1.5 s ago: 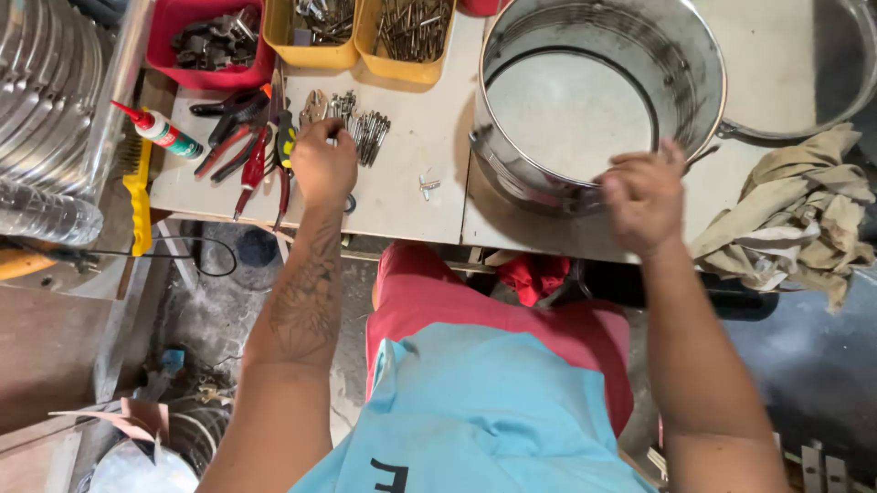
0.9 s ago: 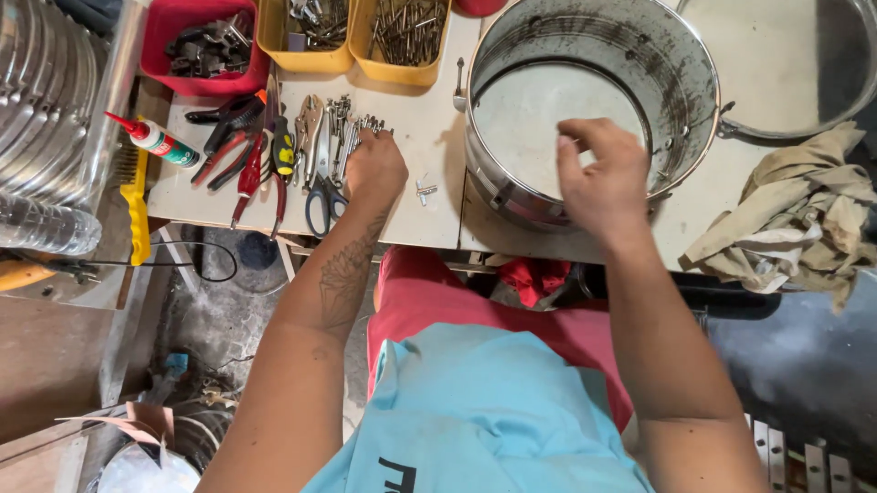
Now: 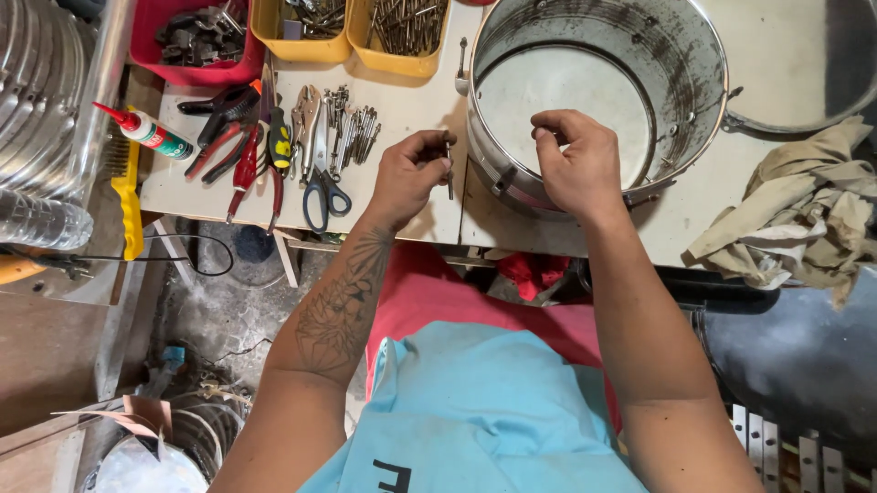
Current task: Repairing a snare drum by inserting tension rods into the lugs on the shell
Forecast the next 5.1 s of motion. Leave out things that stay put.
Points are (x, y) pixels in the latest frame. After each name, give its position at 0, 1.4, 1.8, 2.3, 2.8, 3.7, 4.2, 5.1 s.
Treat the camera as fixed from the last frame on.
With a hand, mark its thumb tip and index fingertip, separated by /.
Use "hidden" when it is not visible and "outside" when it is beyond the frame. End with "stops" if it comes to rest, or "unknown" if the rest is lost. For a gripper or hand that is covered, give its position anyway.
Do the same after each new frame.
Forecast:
dark thin metal rod: (449, 167) (409, 180) stops
left hand: (450, 162)/(452, 135) (485, 179)/(493, 179) (487, 183)/(496, 181) (488, 177)/(495, 175) (491, 165)/(481, 150) (495, 175)/(485, 160) stops
right hand: (543, 131)/(533, 120) (508, 145)/(515, 149) (515, 145)/(521, 153) (520, 146)/(525, 152) (520, 162)/(527, 148) (520, 159)/(530, 148) (522, 153)/(529, 146) (521, 159)/(530, 157)

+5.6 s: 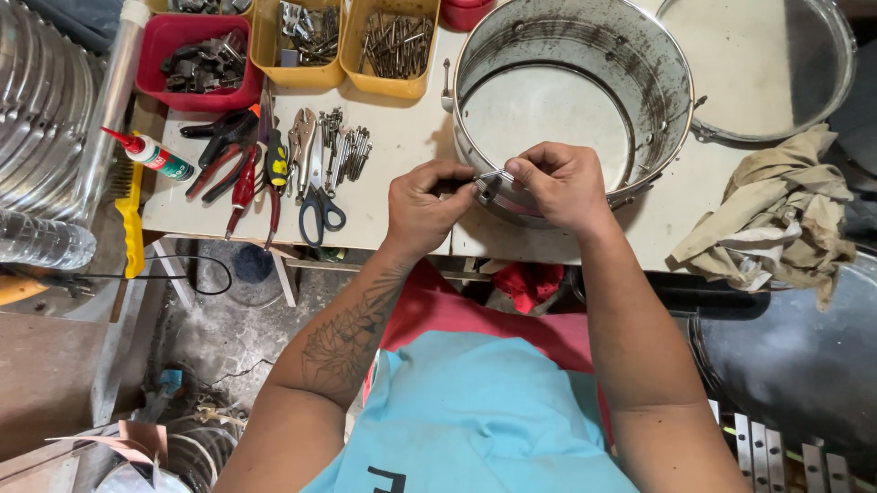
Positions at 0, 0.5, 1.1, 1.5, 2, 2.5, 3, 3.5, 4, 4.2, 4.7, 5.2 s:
steel tension rod: (481, 178) (482, 179) (479, 177) (481, 177) (474, 182) (472, 186) (488, 180) (477, 182) (479, 204) (479, 210) (489, 232) (489, 239)
small silver threaded sleeve: (502, 174) (500, 173) (503, 173) (500, 171) (509, 169) (506, 175) (507, 176) (497, 179) (505, 204) (508, 209) (509, 232) (519, 250)
left hand: (476, 186)/(468, 170) (478, 187)/(469, 175) (475, 185)/(464, 166) (473, 185)/(466, 169) (477, 196)/(463, 160) (484, 196)/(468, 169) (482, 190)/(481, 179) (466, 181)/(470, 177) (487, 213)/(484, 194) (488, 210)/(485, 199) (489, 217)/(484, 237) (500, 240)/(497, 229)
right hand: (507, 162)/(514, 171) (508, 159)/(515, 172) (512, 177)/(516, 164) (506, 169)/(509, 162) (520, 167)/(526, 156) (515, 176)/(524, 161) (511, 177)/(517, 166) (507, 180)/(509, 172) (523, 192)/(531, 219) (526, 206)/(527, 220) (518, 238)/(523, 232) (544, 250)/(527, 247)

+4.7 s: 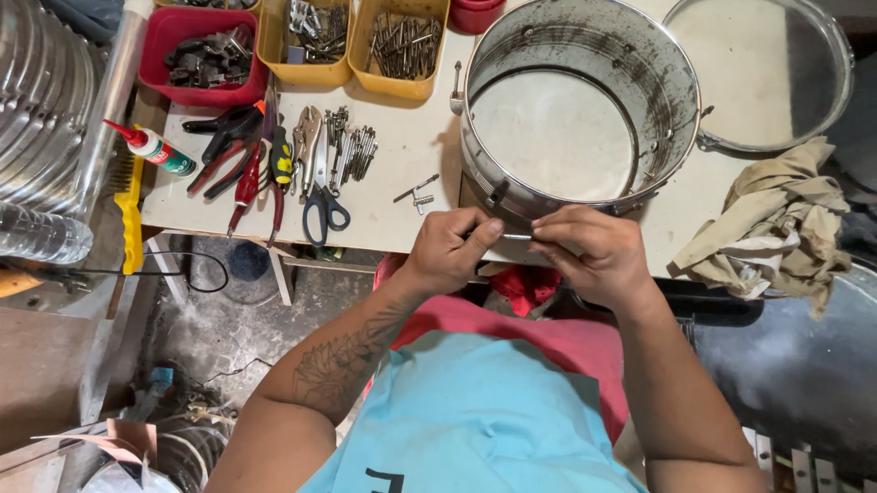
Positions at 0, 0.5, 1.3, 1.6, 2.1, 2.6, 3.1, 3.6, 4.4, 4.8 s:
steel tension rod: (496, 236) (498, 243) (505, 259) (507, 265) (503, 280) (512, 296) (513, 300) (514, 299) (520, 315) (516, 319)
small silver threaded sleeve: (518, 237) (527, 255) (537, 262) (542, 265) (529, 281) (535, 295) (539, 300) (547, 300) (530, 320) hidden
left hand: (497, 221)/(491, 241) (509, 244)/(506, 233) (514, 266)/(510, 256) (518, 269)/(511, 258) (514, 288)/(512, 282) (518, 304)/(519, 295) (520, 306)/(519, 301) (520, 307)/(516, 298) (518, 320)/(516, 324) (510, 323)/(513, 331)
right hand: (526, 243)/(532, 237) (552, 255)/(534, 251) (550, 262)/(553, 256) (554, 264)/(562, 260) (545, 289)/(540, 276) (547, 296)/(542, 287) (554, 297)/(552, 318) (564, 307)/(548, 299) (527, 331)/(522, 336) (525, 335)/(516, 330)

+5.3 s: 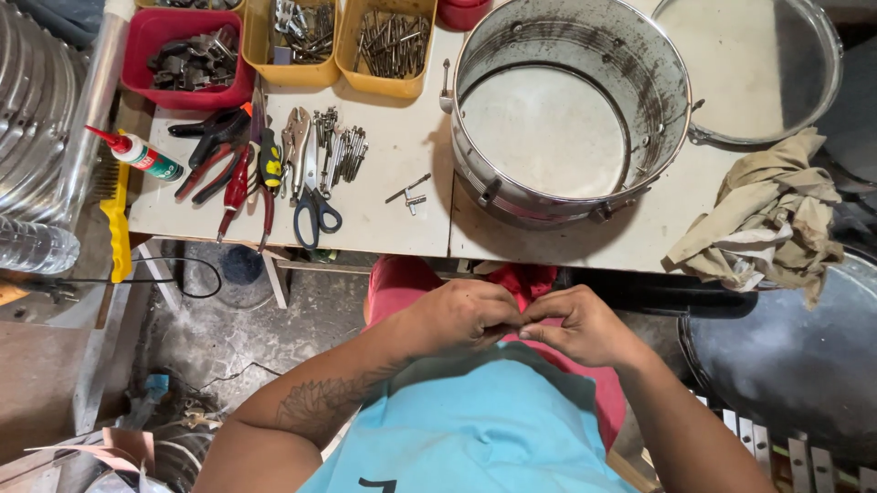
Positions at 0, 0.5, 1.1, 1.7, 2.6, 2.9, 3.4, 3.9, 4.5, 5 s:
steel tension rod: (507, 319) (503, 323) hidden hidden (506, 312) (519, 296) (510, 297) (521, 291) (513, 294) (510, 291)
small silver threaded sleeve: hidden hidden hidden hidden (526, 317) (531, 302) (536, 303) stops
left hand: (512, 324)/(516, 326) (516, 331)/(515, 325) (511, 331)/(514, 325) (512, 330)/(513, 325) (515, 318)/(521, 307) (516, 296)/(512, 288) (498, 275)/(480, 307) (517, 286)/(515, 284) (505, 280)/(492, 307) (514, 296)/(505, 292)
right hand: (521, 333)/(516, 327) (520, 330)/(520, 323) (520, 330)/(510, 322) (518, 331)/(509, 326) (537, 316)/(524, 324) (546, 299)/(533, 321) (539, 308)/(539, 299) (545, 300)/(542, 297) stops

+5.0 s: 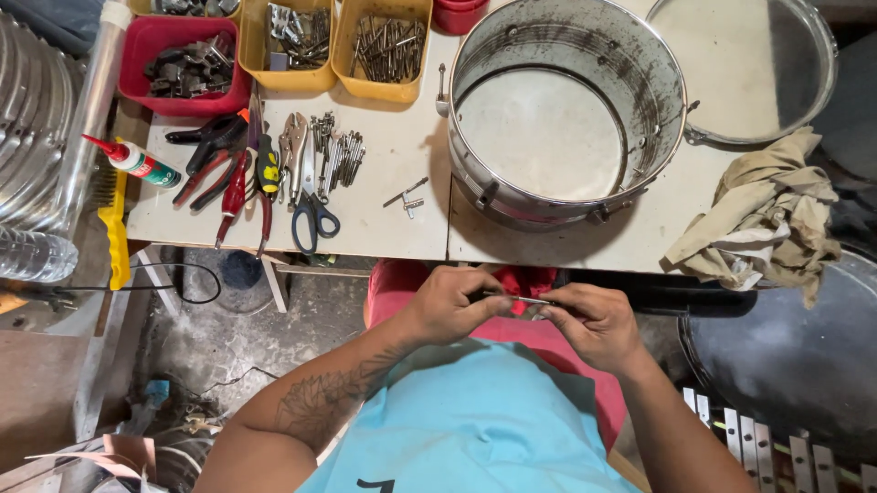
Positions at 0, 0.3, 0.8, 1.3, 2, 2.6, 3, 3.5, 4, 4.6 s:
left hand: (511, 301)/(502, 297) (513, 309)/(502, 309) (515, 316)/(496, 316) (514, 319)/(491, 318) (513, 313)/(509, 303) (510, 309)/(508, 296) (509, 309)/(505, 300) (506, 308)/(507, 298) stops
right hand: (543, 306)/(538, 300) (529, 322)/(516, 314) (518, 318)/(521, 310) (517, 324)/(515, 315) (514, 319)/(508, 314) (518, 312)/(520, 302) (511, 320)/(518, 309) (515, 313)/(506, 316) (512, 315)/(504, 311) (517, 302)/(510, 327)

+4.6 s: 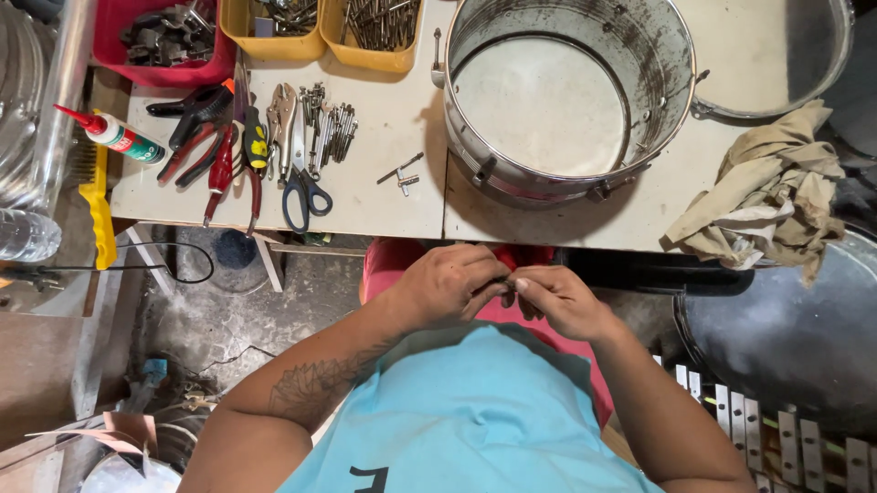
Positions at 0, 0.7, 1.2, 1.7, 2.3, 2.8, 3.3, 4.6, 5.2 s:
left hand: (507, 286)/(509, 271) (506, 264)/(482, 293) (450, 209)/(440, 213) unknown
right hand: (516, 280)/(509, 305) (508, 279)/(509, 276) (511, 285)/(507, 274) (523, 279)/(522, 265) (485, 211)/(485, 190) (483, 159)/(490, 88) (488, 157)/(486, 94) (494, 148)/(488, 100) (487, 159)/(488, 93)

